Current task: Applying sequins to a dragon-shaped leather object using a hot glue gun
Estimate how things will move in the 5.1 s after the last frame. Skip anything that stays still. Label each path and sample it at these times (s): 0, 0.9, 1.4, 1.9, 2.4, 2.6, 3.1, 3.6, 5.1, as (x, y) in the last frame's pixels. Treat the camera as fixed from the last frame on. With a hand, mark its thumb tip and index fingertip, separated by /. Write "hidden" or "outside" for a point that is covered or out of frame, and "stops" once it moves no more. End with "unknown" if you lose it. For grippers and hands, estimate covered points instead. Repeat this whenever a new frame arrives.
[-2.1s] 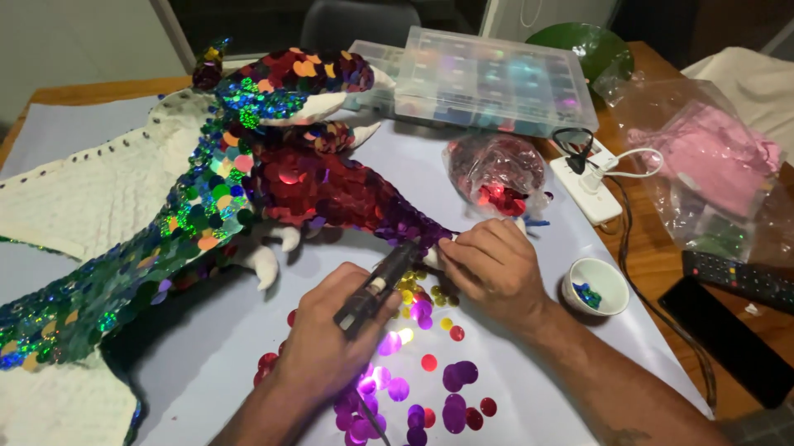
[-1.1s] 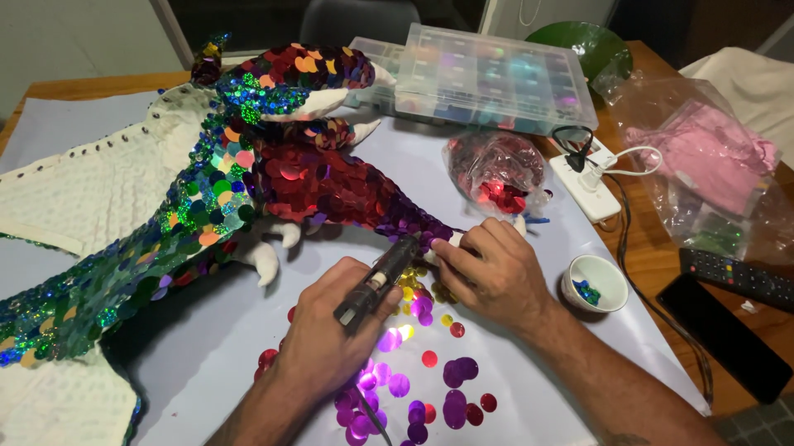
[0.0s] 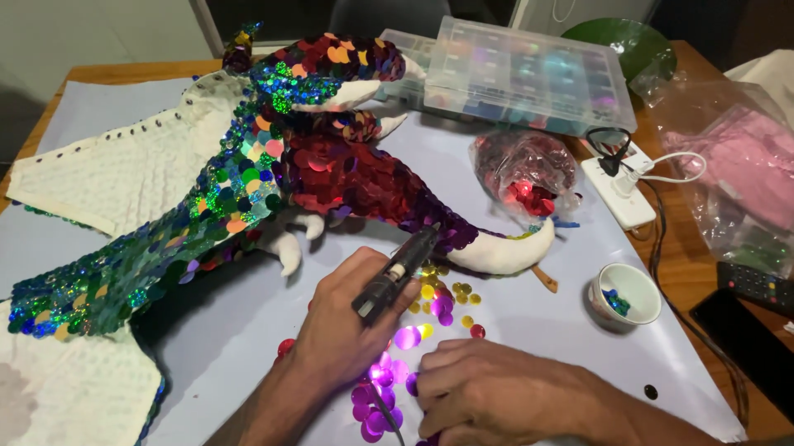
black hot glue gun: (396, 274) (377, 268) (381, 257) (417, 297) (415, 292) (414, 291) (413, 294) (389, 266) (394, 269)
small purple sequin: (431, 371) (429, 304) (428, 310) (472, 245) (462, 253) (461, 253) (464, 251) (466, 252) hidden
left hand: (415, 283)/(395, 294) (426, 298)/(425, 292) (430, 299)/(420, 299) (442, 314)/(423, 309) (437, 311)/(416, 313) (436, 311)/(410, 317) (436, 313)/(409, 319) (414, 280)/(393, 304) (416, 280)/(398, 296)
right hand: outside/(425, 440) (432, 311)/(436, 307) (447, 318)/(436, 307) (480, 248)/(474, 247) (470, 257)/(468, 261) (470, 259)/(467, 262) (473, 256)/(471, 259) (467, 253)/(480, 261) (450, 256)/(472, 195)

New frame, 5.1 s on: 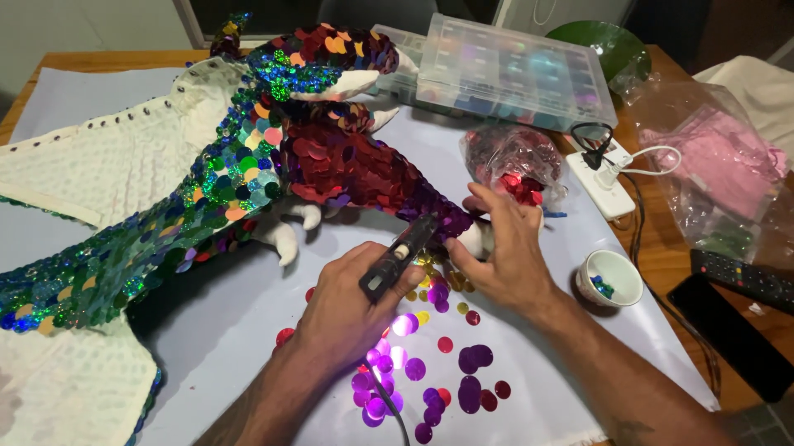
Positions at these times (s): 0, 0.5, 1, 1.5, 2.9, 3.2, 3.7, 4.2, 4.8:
black hot glue gun: (397, 258) (397, 257) (396, 256) (397, 258) (399, 264) (394, 260) (391, 260) (401, 270) (410, 280)
small purple sequin: (432, 415) (432, 415) (432, 415) (432, 415) (432, 415) (429, 363) (426, 285) (429, 291) (459, 242)
left hand: (420, 268)/(400, 285) (423, 271)/(397, 280) (422, 270)/(399, 278) (422, 273)/(401, 277) (421, 273)/(395, 290) (417, 268)/(397, 283) (431, 292)/(426, 257) (433, 292)/(416, 291) (432, 293)/(414, 297)
right hand: (448, 247)/(470, 188) (451, 245)/(465, 186) (448, 241)/(467, 181) (461, 241)/(485, 177) (437, 440)/(425, 401) (428, 434)/(433, 431) (433, 290)/(439, 278) (437, 286)/(427, 284) (473, 244)/(467, 239)

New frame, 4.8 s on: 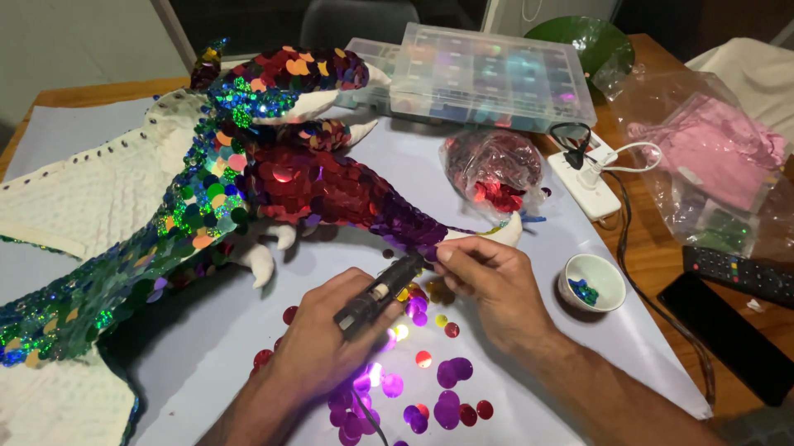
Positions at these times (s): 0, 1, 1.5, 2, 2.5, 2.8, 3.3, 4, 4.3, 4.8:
black hot glue gun: (377, 296) (382, 299) (349, 270) (357, 269) (356, 268) (355, 268) (355, 270) (355, 270) (355, 270) (357, 276)
small purple sequin: (432, 253) (430, 257) (431, 261) (414, 261) (416, 263) hidden hidden hidden hidden hidden
left hand: (398, 309)/(385, 313) (400, 314)/(383, 322) (373, 279)/(356, 301) (374, 282)/(357, 287) (373, 278)/(358, 286) (373, 278)/(358, 284) (376, 282)/(358, 290) (374, 280)/(357, 292) (375, 280)/(357, 292) (380, 285)/(361, 295)
right hand: (442, 256)/(436, 251) (439, 261)/(436, 258) (425, 261)/(432, 264) (410, 268)/(416, 276) (411, 266)/(417, 269) (413, 268)/(419, 262) (421, 257)/(437, 204) (427, 261)/(439, 200) (431, 253)/(439, 199) (424, 265)/(438, 200)

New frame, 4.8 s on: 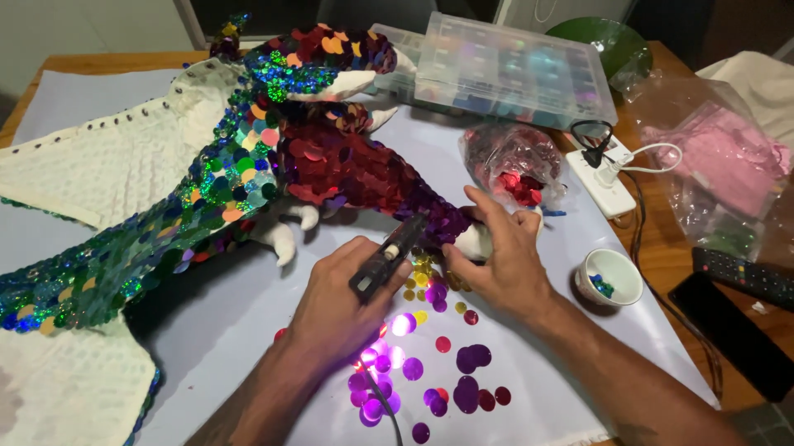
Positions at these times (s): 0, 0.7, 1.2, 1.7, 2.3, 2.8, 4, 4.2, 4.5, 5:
black hot glue gun: (386, 259) (403, 274) (404, 279) (400, 279) (416, 290) (413, 292) (409, 287) (407, 285) (404, 282) (404, 279)
small dark red sequin: hidden hidden hidden (461, 236) (461, 252) (457, 253) (477, 221) (476, 220) (477, 223) (469, 221)
left hand: (410, 268)/(388, 278) (425, 287)/(410, 291) (434, 290)/(426, 286) (427, 290)/(418, 293) (440, 302)/(423, 301) (436, 304)/(414, 307) (434, 300)/(415, 298) (435, 302)/(427, 296) (431, 296)/(422, 296) (434, 294)/(413, 296)
right hand: (445, 254)/(464, 189) (500, 415)/(502, 396) (533, 414)/(514, 414) (471, 240)/(467, 238) (469, 252)/(469, 257) (468, 255)/(466, 254) (486, 225)/(485, 219) (491, 229)/(485, 222) (516, 231)/(484, 216) (521, 240)/(477, 224)

